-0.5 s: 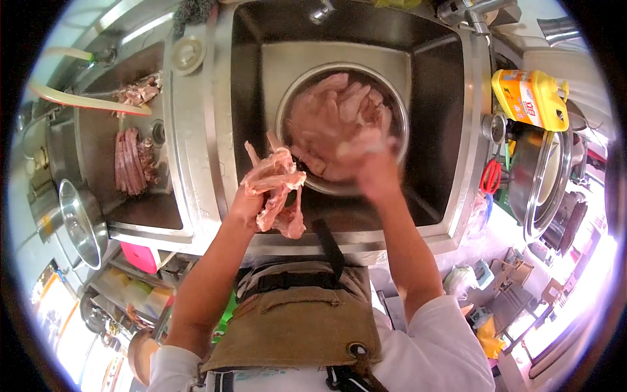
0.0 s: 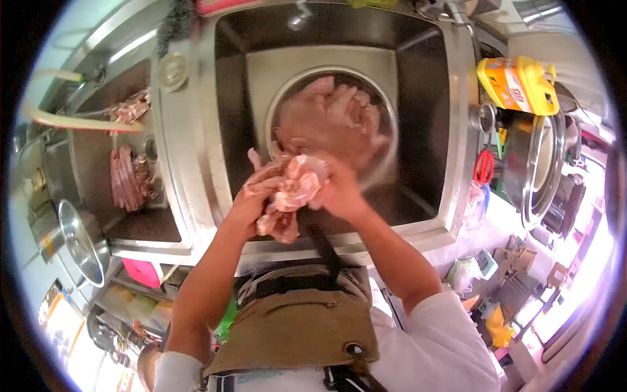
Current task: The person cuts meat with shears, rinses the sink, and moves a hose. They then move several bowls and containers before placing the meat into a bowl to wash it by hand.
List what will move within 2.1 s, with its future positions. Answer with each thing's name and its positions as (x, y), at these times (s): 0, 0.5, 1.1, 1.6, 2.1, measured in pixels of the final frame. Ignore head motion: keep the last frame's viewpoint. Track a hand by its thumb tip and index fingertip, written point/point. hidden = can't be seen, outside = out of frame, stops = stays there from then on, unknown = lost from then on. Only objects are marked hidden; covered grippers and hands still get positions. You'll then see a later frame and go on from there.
bunch of raw bony meat pieces: (274, 196) (252, 192) (269, 205) (266, 210) (273, 199)
raw meat piece with white fat: (307, 181) (357, 145) (352, 152) (334, 194) (308, 216)
left hand: (277, 181)/(284, 167) (251, 175)/(258, 173) (268, 192)/(277, 185) (269, 198)/(270, 179) (289, 211)/(284, 179)
right hand: (309, 181)/(305, 162) (352, 141)/(353, 131) (355, 159)/(353, 155) (344, 209)/(343, 194) (317, 232)/(324, 221)

